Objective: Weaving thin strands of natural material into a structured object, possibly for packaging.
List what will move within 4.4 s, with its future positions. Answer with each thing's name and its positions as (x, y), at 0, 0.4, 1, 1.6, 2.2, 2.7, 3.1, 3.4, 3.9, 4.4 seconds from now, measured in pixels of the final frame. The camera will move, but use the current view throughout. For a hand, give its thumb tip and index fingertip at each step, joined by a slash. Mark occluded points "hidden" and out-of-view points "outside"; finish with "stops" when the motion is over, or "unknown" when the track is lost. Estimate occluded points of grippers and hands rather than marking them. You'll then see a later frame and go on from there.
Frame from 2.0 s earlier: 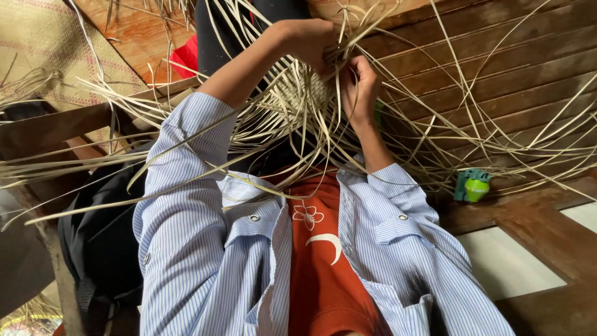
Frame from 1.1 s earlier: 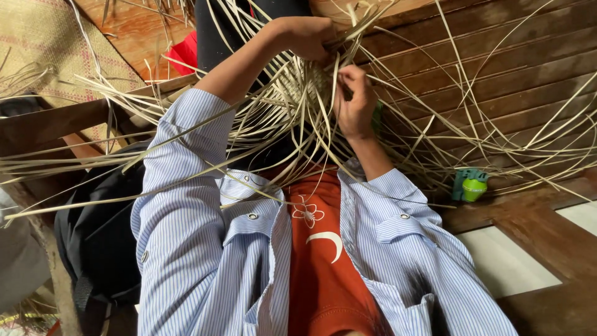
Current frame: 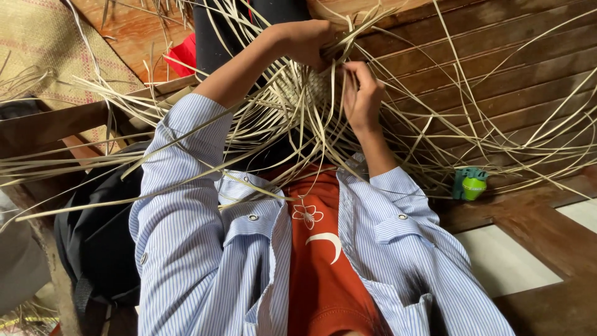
right hand: (340, 70)/(340, 68) (340, 64)/(357, 59) (346, 76)/(343, 69) (325, 83)/(333, 81) (322, 96)/(334, 82) (342, 80)/(339, 70) (351, 80)/(365, 40) (343, 74)/(366, 47) (339, 92)/(350, 70) (336, 85)/(349, 70)

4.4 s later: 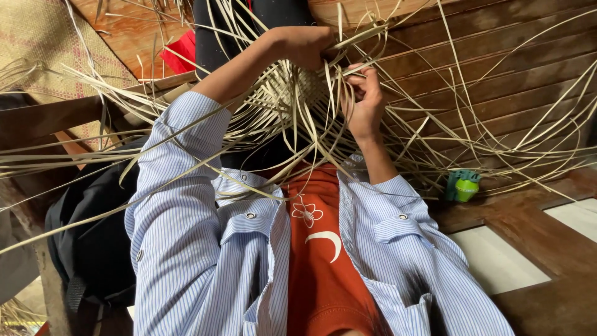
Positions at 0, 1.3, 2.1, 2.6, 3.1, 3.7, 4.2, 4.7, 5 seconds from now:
partly woven straw basket with long loose strands: (298, 82) (299, 93) (301, 92) (300, 101) (293, 105) (289, 95) (285, 95) (288, 88) (296, 84)
left hand: (314, 63)/(320, 68) (323, 80)/(327, 77) (325, 86)/(330, 73) (330, 85)/(355, 62) (308, 187)/(291, 191) (178, 239)/(196, 241) unknown
right hand: (336, 84)/(350, 70) (324, 80)/(327, 77) (594, 11)/outside (311, 120)/(314, 109) (280, 63)/(263, 66) (264, 129)/(246, 108) (256, 136)/(239, 110) (314, 71)/(310, 64) (319, 67)/(317, 60)

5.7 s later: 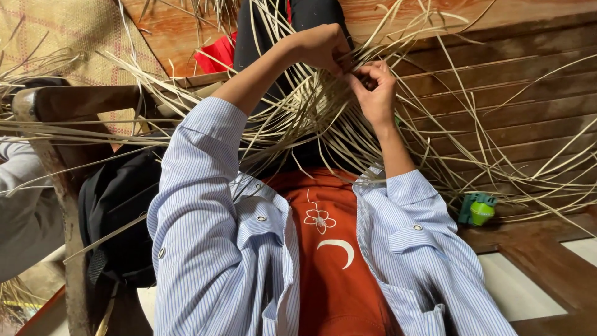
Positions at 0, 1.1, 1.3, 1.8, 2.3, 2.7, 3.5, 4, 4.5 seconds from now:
left hand: (338, 79)/(345, 68) (340, 71)/(348, 63) (340, 74)/(348, 60) (333, 74)/(346, 59) (335, 74)/(349, 57) (335, 74)/(350, 53) (335, 76)/(344, 62) stops
right hand: (349, 79)/(354, 75) (300, 184)/(277, 183) (329, 143)/(310, 146) (331, 93)/(340, 83) (331, 91)/(341, 80) (342, 85)/(344, 78) (346, 76)/(348, 73) (330, 91)/(332, 91) (333, 92)/(334, 84)

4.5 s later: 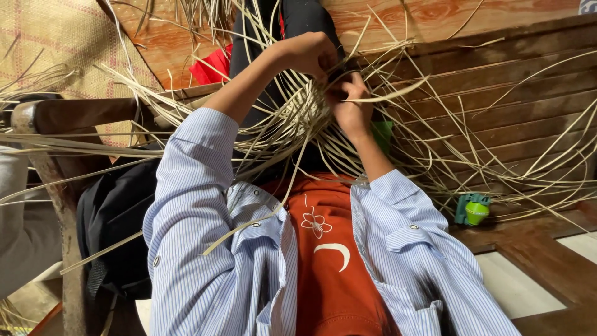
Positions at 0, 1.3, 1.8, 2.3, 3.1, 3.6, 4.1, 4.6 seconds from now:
partly woven straw basket with long loose strands: (313, 101) (315, 103) (313, 104) (314, 101) (313, 102) (320, 108) (324, 109) (325, 116)
left hand: (322, 81)/(334, 70) (322, 78)/(330, 72) (317, 78)/(330, 73) (320, 73)/(331, 69) (323, 76)/(329, 63) (328, 101)/(323, 88) (331, 97)/(323, 85) (334, 109)/(334, 94)
right hand: (327, 95)/(327, 88) (329, 90)/(328, 77) (330, 91)/(326, 79) (331, 83)/(330, 78) (328, 85)/(331, 74) (327, 75)/(332, 64) (331, 80)/(330, 72) (334, 70)/(328, 70)

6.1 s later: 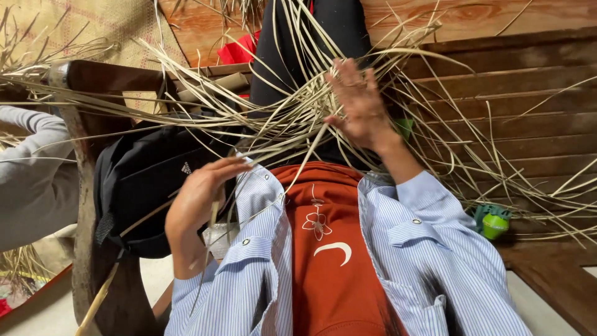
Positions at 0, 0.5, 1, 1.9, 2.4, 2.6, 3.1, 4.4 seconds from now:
partly woven straw basket with long loose strands: (336, 98) (341, 92) (341, 91) (344, 92) (346, 91) (345, 91) (346, 93) (339, 93)
left hand: (220, 194)/(247, 170) (330, 110)/(343, 84) (356, 111)/(349, 77) (359, 109)/(353, 76) (357, 108)/(352, 77) (357, 108)/(353, 77) (356, 108)/(353, 77) (352, 105)/(347, 71)
right hand: (333, 114)/(332, 72) (326, 111)/(321, 110) (355, 78)/(355, 74) (399, 64)/(402, 65) (386, 89)/(405, 84) (389, 84)/(404, 81) (383, 74)/(404, 72) (345, 58)/(364, 26)

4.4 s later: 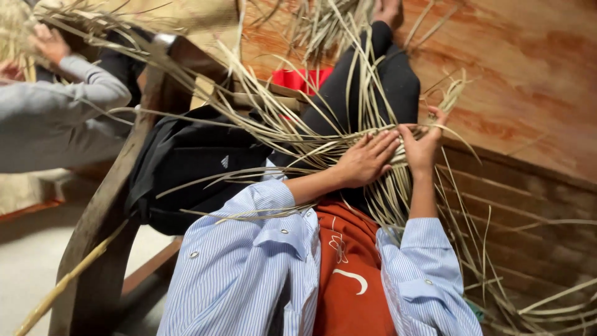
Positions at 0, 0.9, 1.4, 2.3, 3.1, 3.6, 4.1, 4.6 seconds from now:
partly woven straw basket with long loose strands: (384, 152) (391, 152) (380, 153) (381, 151) (384, 151) (392, 152) (401, 151) (391, 148)
left hand: (392, 167)/(400, 138) (391, 177)/(405, 158) (353, 168)/(357, 161) (351, 126)/(365, 123) (368, 136)/(385, 127) (397, 144)/(404, 132) (409, 161)/(413, 128) (413, 150)/(427, 131)
right hand: (401, 127)/(428, 110) (432, 140)/(432, 149) (370, 169)/(364, 159) (365, 178)/(374, 175) (368, 177)/(374, 172) (371, 177)/(378, 174) (447, 173)/(445, 170) (461, 187)/(460, 185)

